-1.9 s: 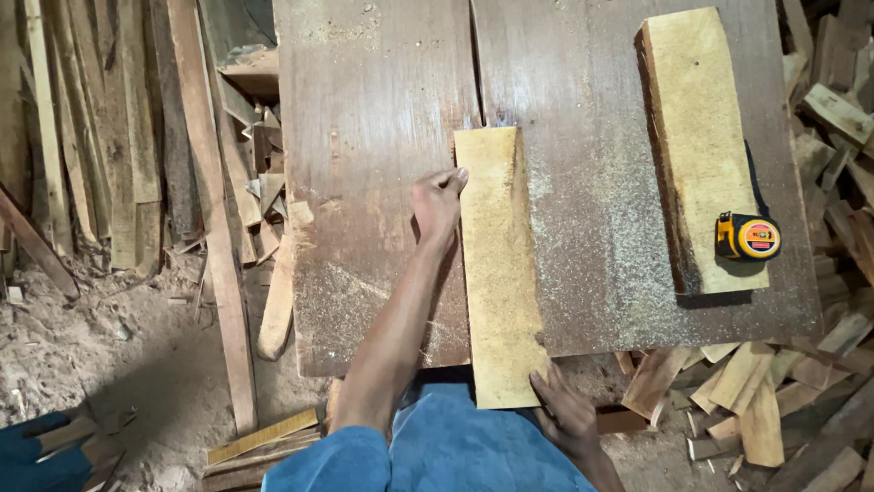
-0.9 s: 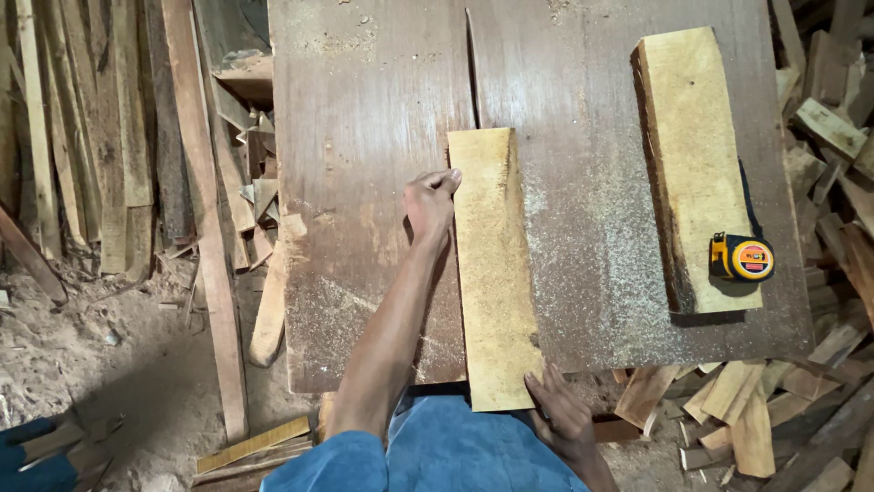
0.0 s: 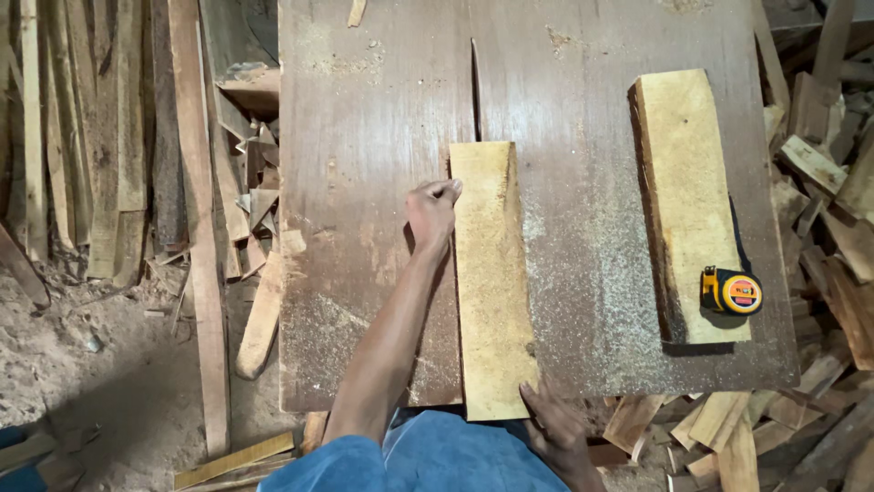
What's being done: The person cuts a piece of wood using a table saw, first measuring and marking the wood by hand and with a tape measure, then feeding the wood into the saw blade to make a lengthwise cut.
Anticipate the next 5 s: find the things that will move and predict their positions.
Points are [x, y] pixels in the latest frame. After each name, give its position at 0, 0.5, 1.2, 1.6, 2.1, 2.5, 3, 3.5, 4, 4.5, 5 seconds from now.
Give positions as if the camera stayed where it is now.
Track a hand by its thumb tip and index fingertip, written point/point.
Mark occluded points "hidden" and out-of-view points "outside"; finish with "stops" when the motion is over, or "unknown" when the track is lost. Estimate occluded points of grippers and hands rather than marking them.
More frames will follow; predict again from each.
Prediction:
pale yellow wooden plank with bark edge: [492, 279] [489, 291] [490, 293] [493, 310] [494, 344] [469, 339] [417, 337] [379, 336] [374, 342] [377, 349] [369, 347]
left hand: [457, 186]/[455, 183] [455, 190]/[451, 190] [458, 191]/[453, 190] [459, 207]/[454, 204] [460, 250]/[455, 246] [496, 295]/[428, 255] [472, 337]/[434, 264] [416, 379]/[431, 295] [423, 384]/[434, 294] [422, 385]/[433, 301] [407, 383]/[429, 304]
right hand: [528, 417]/[525, 386] [514, 373]/[520, 340] [517, 386]/[537, 356] [524, 407]/[546, 377] [534, 461]/[556, 434] [474, 462]/[490, 424] outside/[450, 445] [487, 435]/[485, 412] [464, 439]/[465, 412] [491, 415]/[492, 393] [434, 377]/[426, 342]

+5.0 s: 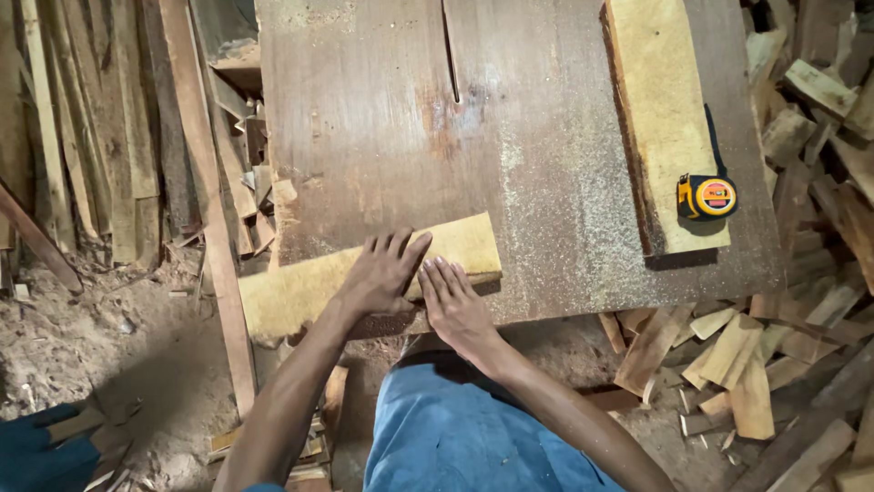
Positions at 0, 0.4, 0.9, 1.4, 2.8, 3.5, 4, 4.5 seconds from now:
pale yellow wooden plank with bark edge: [371, 277] [365, 259] [356, 211] [343, 169] [338, 158] [336, 154] [332, 144] [323, 126]
left hand: [411, 309]/[424, 233] [250, 300]/[194, 307] [247, 242]/[248, 235] [231, 189]/[230, 180] [227, 176]/[222, 166] [223, 173]/[221, 169] [222, 163]/[219, 155] [217, 147]/[212, 140]
right hand: [435, 301]/[425, 270] [429, 285]/[420, 254] [415, 234]/[408, 203] [396, 192]/[396, 168] [402, 177]/[392, 157] [404, 174]/[389, 153] [403, 170]/[387, 143] [400, 148]/[382, 123]

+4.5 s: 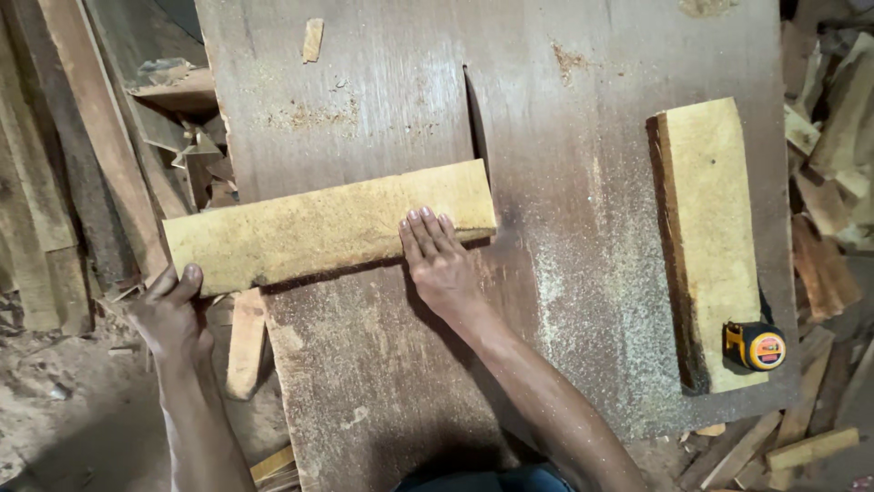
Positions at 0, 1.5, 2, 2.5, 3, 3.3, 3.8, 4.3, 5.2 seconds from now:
pale yellow wooden plank with bark edge: [332, 228] [355, 322] [412, 415] [400, 378] [486, 427] [494, 439] [489, 424] [493, 417] [503, 417]
left hand: [196, 267]/[187, 252] [216, 306]/[214, 288] [268, 354]/[280, 350] [255, 295]/[262, 296] [431, 299]/[427, 293] [462, 312]/[459, 310] [454, 343]/[436, 325] [456, 372]/[450, 358] [478, 400]/[468, 387]
right hand: [428, 252]/[405, 222] [405, 379]/[395, 317] [544, 486]/[536, 464] [534, 443]/[518, 445] outside outside outside outside outside

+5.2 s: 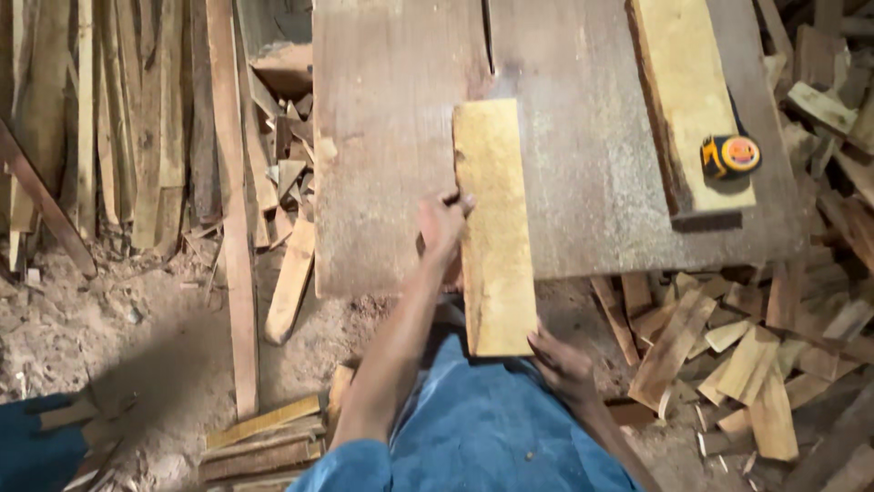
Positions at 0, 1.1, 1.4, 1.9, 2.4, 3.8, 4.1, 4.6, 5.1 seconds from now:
pale yellow wooden plank with bark edge: [494, 228] [504, 207] [502, 201] [504, 201] [506, 201] [508, 194] stops
left hand: [471, 199]/[464, 195] [472, 155]/[463, 151] [470, 152]/[461, 144] [472, 150]/[463, 145] [472, 154]/[465, 149] [475, 146]/[467, 142] stops
right hand: [532, 354]/[534, 334] [546, 333]/[547, 308] [548, 327]/[547, 304] [549, 325]/[550, 303] [547, 322]/[548, 302] [554, 319]/[556, 301] stops

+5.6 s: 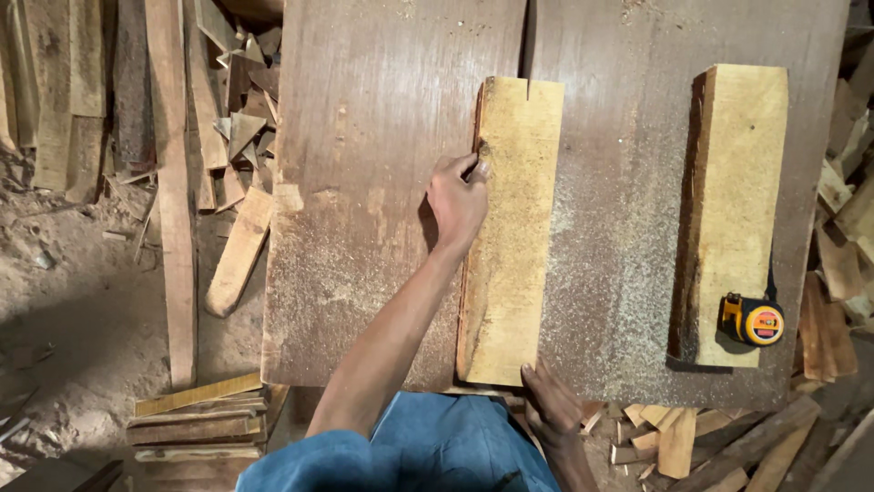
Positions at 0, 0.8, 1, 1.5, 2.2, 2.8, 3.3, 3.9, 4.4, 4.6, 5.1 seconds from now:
pale yellow wooden plank with bark edge: [511, 232] [509, 218] [510, 212] [511, 182] [514, 175] [518, 162] [521, 150] [519, 132] [513, 108] [511, 98] [518, 101]
left hand: [480, 169]/[474, 156] [479, 156]/[473, 145] [478, 151]/[472, 139] [483, 125]/[475, 117] [485, 194]/[473, 186] [483, 183]/[474, 175] [485, 173]/[475, 165] [485, 155]/[475, 151] [484, 126]/[472, 118] [486, 125]/[475, 109] [489, 185]/[476, 180]
right hand: [532, 383]/[527, 364] [533, 374]/[530, 354] [532, 376]/[532, 348] [529, 340]/[526, 322] [529, 325]/[535, 308] [540, 313]/[541, 301] [549, 309]/[543, 290] [551, 293]/[546, 276] [546, 265]/[540, 239] [545, 263]/[541, 235] [542, 263]/[541, 243]

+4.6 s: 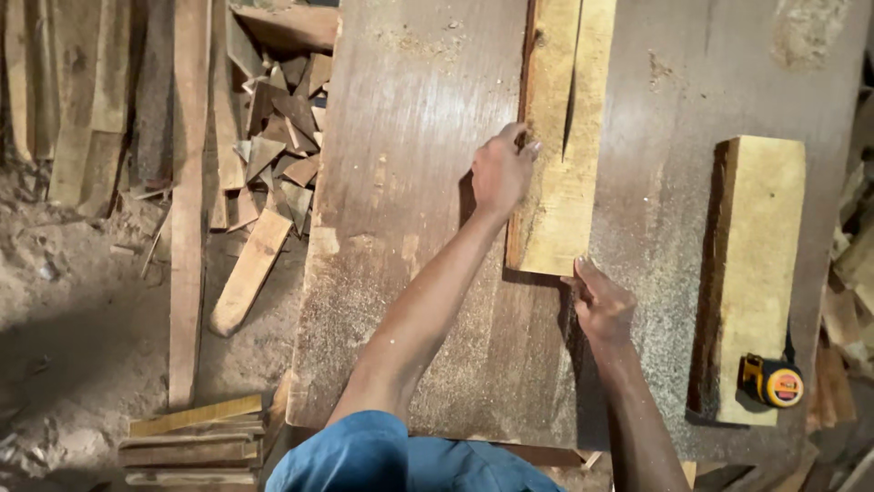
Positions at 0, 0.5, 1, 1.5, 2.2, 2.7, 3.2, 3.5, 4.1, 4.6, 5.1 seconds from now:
pale yellow wooden plank with bark edge: [561, 123] [567, 126] [567, 124] [570, 113] [570, 94] [573, 76] [569, 80] [568, 80] [569, 69] [570, 62] [568, 53]
left hand: [535, 148]/[523, 130] [533, 208]/[517, 201] [527, 206]/[520, 213] [532, 186]/[522, 184] [532, 170]/[521, 169] [527, 204]/[532, 174] [498, 209]/[534, 180] [511, 212]/[528, 182] [508, 201]/[529, 173] [498, 191]/[531, 168] [510, 187]/[530, 160]
right hand: [576, 286]/[578, 260] [574, 285]/[577, 267] [581, 280]/[580, 263] [590, 266]/[584, 244] [594, 262]/[588, 237] [596, 234]/[590, 216] [579, 217]/[577, 207] [580, 211]/[578, 200] [589, 202]/[584, 196] [584, 200]/[582, 188] [584, 192]/[582, 183]

